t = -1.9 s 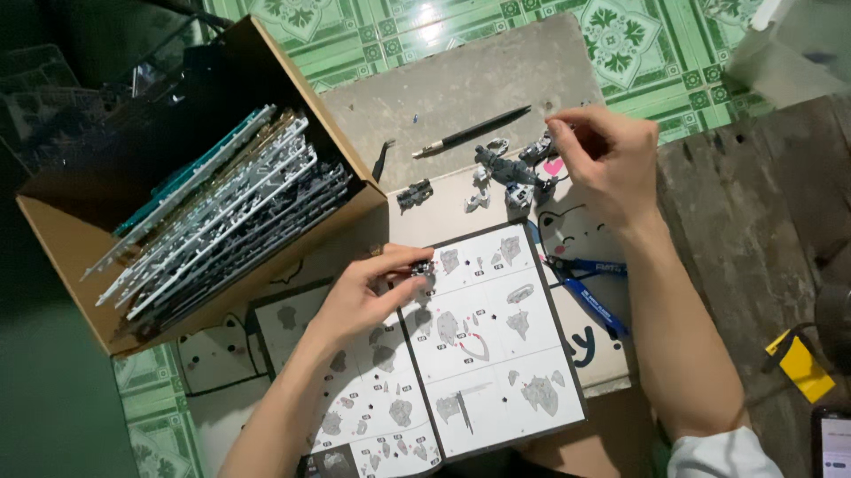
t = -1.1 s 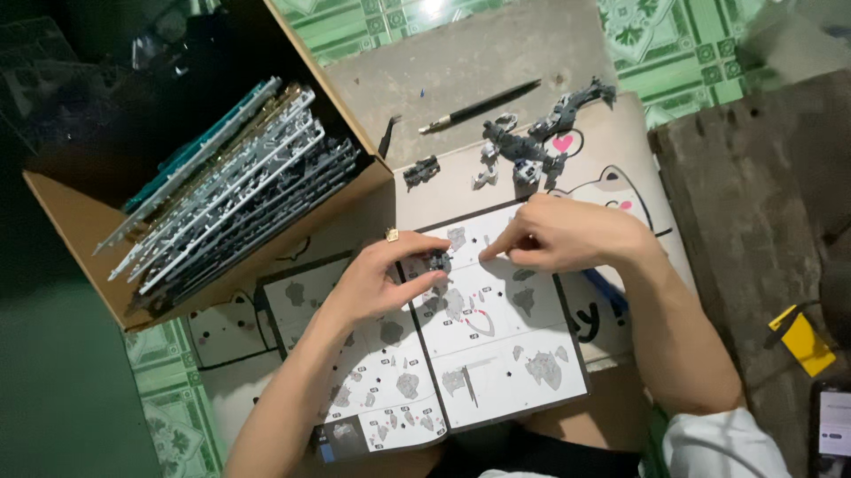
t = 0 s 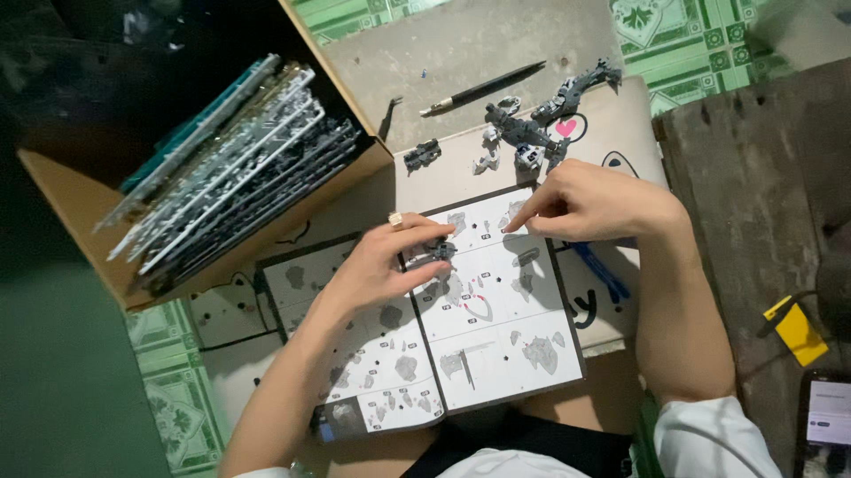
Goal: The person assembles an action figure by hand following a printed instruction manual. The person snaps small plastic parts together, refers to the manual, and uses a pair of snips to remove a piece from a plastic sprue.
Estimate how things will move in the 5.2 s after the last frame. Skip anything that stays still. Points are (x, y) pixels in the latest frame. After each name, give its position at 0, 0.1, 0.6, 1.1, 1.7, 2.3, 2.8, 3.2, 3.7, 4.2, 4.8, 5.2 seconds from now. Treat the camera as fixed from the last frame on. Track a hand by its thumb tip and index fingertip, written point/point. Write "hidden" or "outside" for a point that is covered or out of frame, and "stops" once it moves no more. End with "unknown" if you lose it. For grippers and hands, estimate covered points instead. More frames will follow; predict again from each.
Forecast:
small dark gray figure subassembly: (440, 251) (440, 249) (451, 299) stops
blue-handled snips: (594, 258) (594, 258) (594, 258) (582, 300) (570, 295) (579, 278) (577, 277) (574, 275) (576, 275) (574, 278) (654, 314) (651, 472)
white plastic sprue: (213, 163) (213, 163) (213, 163) (213, 163) (213, 163) (213, 163) (213, 163) (213, 163) (173, 116) (161, 113) (200, 416) (433, 426)
teal plastic sprue: (179, 139) (179, 139) (179, 139) (179, 139) (179, 139) (179, 139) (152, 60) (104, 61) (104, 61) (104, 61) (104, 61) hidden
gray plastic sprue: (190, 142) (190, 142) (190, 142) (190, 142) (190, 142) (190, 142) (163, 82) (118, 75) (118, 75) (118, 75) (118, 75) hidden
bronze plastic sprue: (229, 126) (229, 126) (229, 126) (229, 126) (229, 126) (229, 126) (229, 126) (229, 126) (186, 95) (169, 130) (134, 201) (134, 201)
left hand: (445, 267)/(454, 233) (446, 268)/(454, 238) (459, 317)/(457, 295) (378, 401)/(368, 378) (208, 446)/(188, 432) (120, 242)/(96, 199) (17, 112)/(22, 144) (103, 249)/(109, 205) (77, 183)/(35, 162) (35, 169)/(30, 149) outside (289, 457)/(309, 443)
right hand: (531, 226)/(510, 233) (538, 224)/(516, 230) (579, 273)/(596, 227) (583, 296)/(588, 261) (570, 297)/(587, 257) (581, 281)/(595, 248) (585, 275)/(598, 247) (584, 276)/(597, 247) (580, 277)/(598, 245) (580, 280)/(595, 248) (653, 306)/(659, 272) (662, 435)/(617, 384)

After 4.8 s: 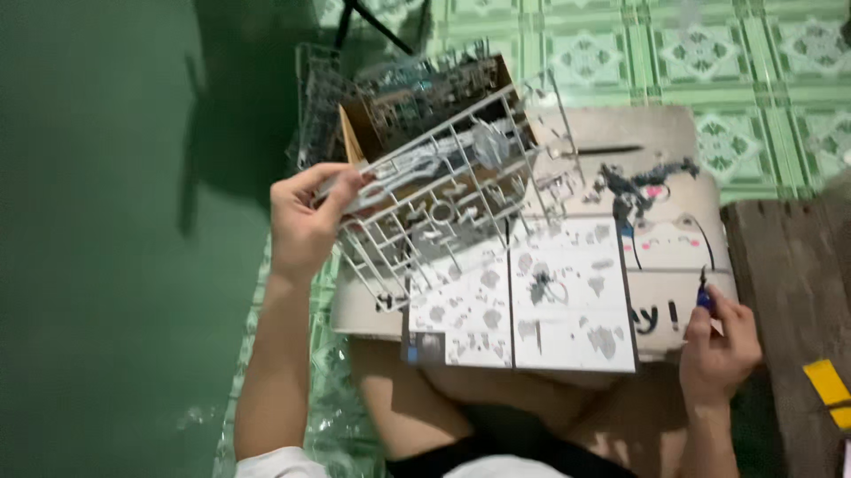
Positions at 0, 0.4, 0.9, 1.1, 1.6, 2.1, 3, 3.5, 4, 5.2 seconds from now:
blue-handled snips: (703, 295) (686, 352) (674, 382) (665, 390) (637, 399) (635, 400) (649, 420) (653, 424) (656, 427) (668, 418)
white plastic sprue: (455, 193) (525, 319) (525, 341) (522, 349) (498, 368) (513, 358) (506, 359) (508, 361) (499, 358) (492, 368)
left hand: (354, 175)/(367, 180) (439, 284)/(446, 291) (435, 289)/(444, 297) (434, 293)/(443, 299) (395, 340)/(456, 344) (530, 442)/(507, 398) (546, 416)/(553, 393) (551, 421)/(547, 436) (544, 419)/(545, 383) (537, 428)/(541, 398)
right hand: (704, 308)/(712, 288) (698, 362)/(668, 331) (672, 375)/(635, 353) (634, 387)/(620, 379) (613, 394)/(596, 385) (617, 391)/(603, 385) (629, 417)/(613, 402) (637, 422)/(609, 401) (635, 417)/(611, 417) (644, 404)/(626, 386)

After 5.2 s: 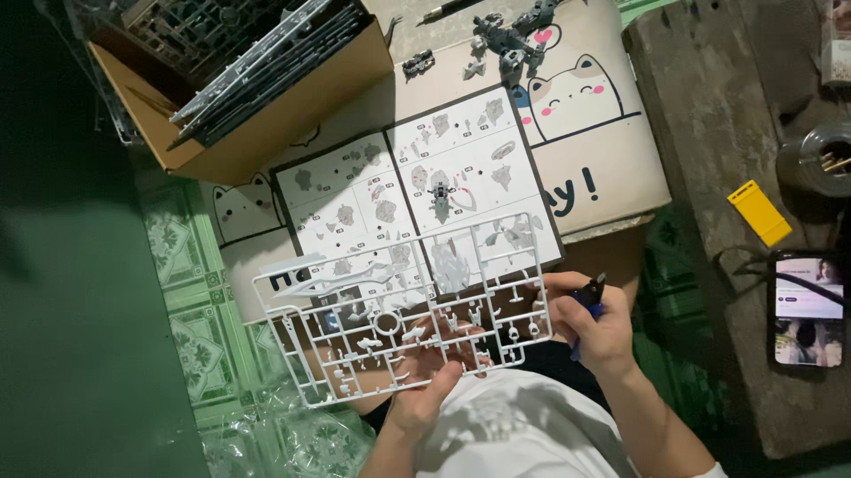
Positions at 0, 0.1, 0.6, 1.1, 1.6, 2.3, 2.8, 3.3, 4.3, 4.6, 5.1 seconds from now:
blue-handled snips: (589, 303) (581, 299) (565, 302) (545, 291) (522, 281) (533, 299) hidden hidden (515, 365) (519, 366) (511, 358)
white plastic sprue: (406, 312) (406, 313) (405, 317) (419, 323) (409, 304) (440, 337) (445, 406) (442, 464) (458, 429) (454, 441) (442, 440)
left hand: (459, 364)/(461, 327) (459, 368)/(451, 323) (456, 372)/(449, 333) (487, 408)/(485, 365) (418, 315)/(423, 296) (457, 279)/(441, 300) (470, 352)/(476, 323) (463, 379)/(483, 366) (451, 382)/(457, 376) (452, 380)/(455, 367) (451, 368)/(456, 351)
right hand: (563, 298)/(545, 281) (553, 304)/(535, 283) (527, 303)/(513, 289) (519, 290)/(498, 287) (497, 286)/(478, 285) (504, 306)/(485, 304) (508, 321)/(469, 292) (503, 376)/(466, 335) (501, 364)/(473, 326) (506, 363)/(469, 322) (488, 351)/(456, 318)

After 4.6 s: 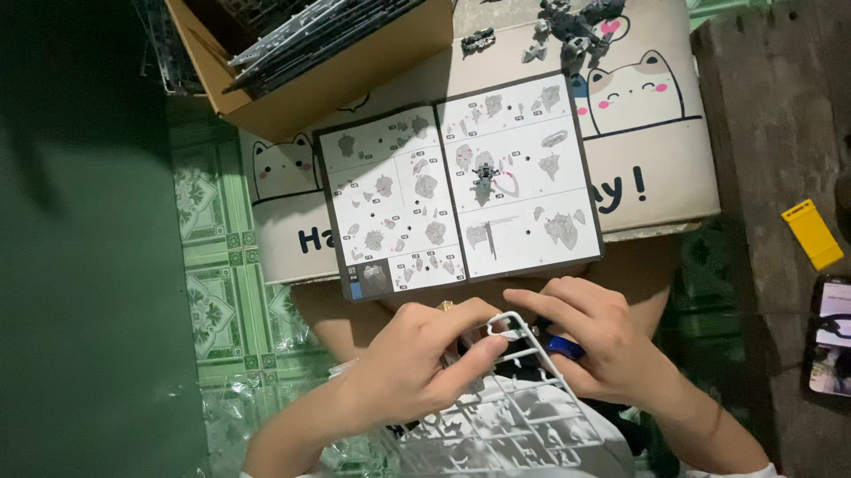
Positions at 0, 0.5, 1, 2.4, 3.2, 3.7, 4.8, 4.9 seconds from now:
blue-handled snips: (560, 345) (553, 336) (547, 332) (547, 314) (558, 331) (566, 311) (505, 309) (505, 309)
white plastic sprue: (496, 405) (480, 404) (473, 407) (467, 406) (411, 359) (474, 401) (502, 395) (500, 394)
left hand: (501, 343)/(501, 334) (499, 332)/(501, 320) (497, 336)/(489, 330) (491, 339)/(494, 328) (440, 316)/(430, 288) (467, 329)/(480, 330) (481, 310)/(491, 297) (478, 310)/(488, 296)
right hand: (545, 341)/(511, 295) (528, 327)/(499, 290) (524, 326)/(503, 282) (521, 304)/(501, 283) (524, 341)/(513, 336) (553, 324)/(532, 325) (495, 295)/(481, 289) (494, 295)/(479, 291)

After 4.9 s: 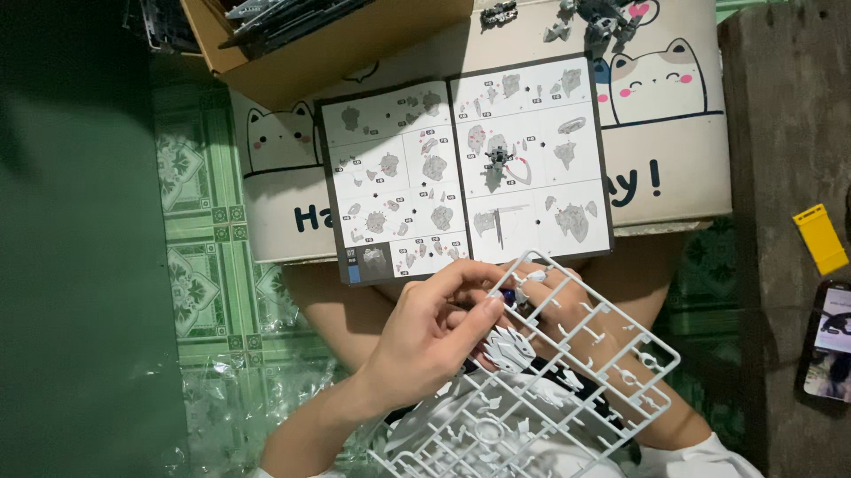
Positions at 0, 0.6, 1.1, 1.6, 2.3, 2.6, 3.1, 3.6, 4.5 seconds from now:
blue-handled snips: (515, 301) (520, 305) (524, 309) (525, 312) (523, 304) (522, 291) (599, 263) (552, 283) (547, 260)
white plastic sprue: (519, 392) (523, 392) (525, 393) (526, 396) (524, 389) (514, 375) (495, 377) (505, 339) (529, 299)
left hand: (499, 303)/(508, 288) (501, 306)/(512, 289) (504, 311)/(511, 296) (508, 316)/(515, 302) (502, 305)/(511, 291) (498, 294)/(511, 282) (482, 280)/(495, 281) (482, 256)/(494, 258) (508, 226)/(515, 235)
right hand: (504, 287)/(489, 281) (502, 288)/(494, 293) (485, 293)/(496, 299) (499, 288)/(478, 268) (492, 288)/(493, 295) (498, 275)/(493, 279) (565, 265)/(559, 284) (528, 283)/(510, 264) (532, 252)/(516, 218)

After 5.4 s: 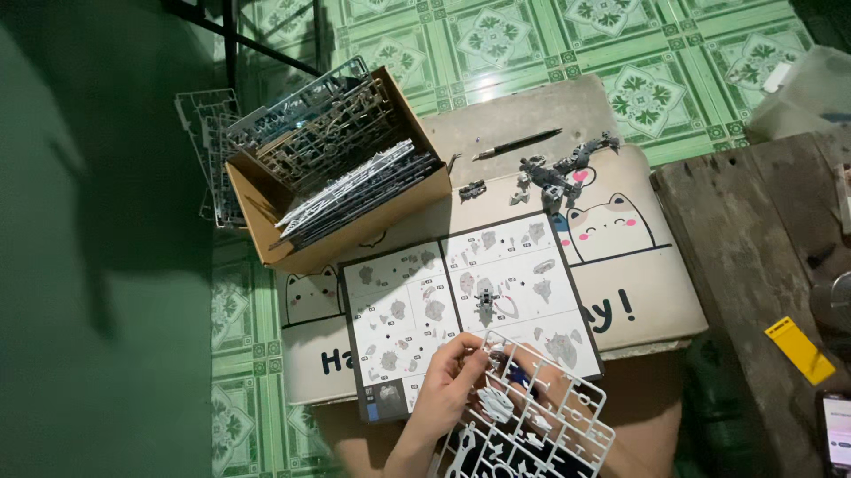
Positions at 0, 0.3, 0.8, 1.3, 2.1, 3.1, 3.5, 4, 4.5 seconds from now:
blue-handled snips: (515, 372) (516, 371) (529, 372) (529, 375) (533, 383) (527, 375) (525, 377) (527, 386) (532, 391)
right hand: (499, 368)/(484, 336) (502, 367)/(487, 334) (519, 375)/(496, 340) (518, 373)/(501, 340) (511, 382)/(500, 350) (509, 370)/(490, 354) (507, 376)/(490, 343) (513, 387)/(498, 350) (512, 374)/(513, 383)

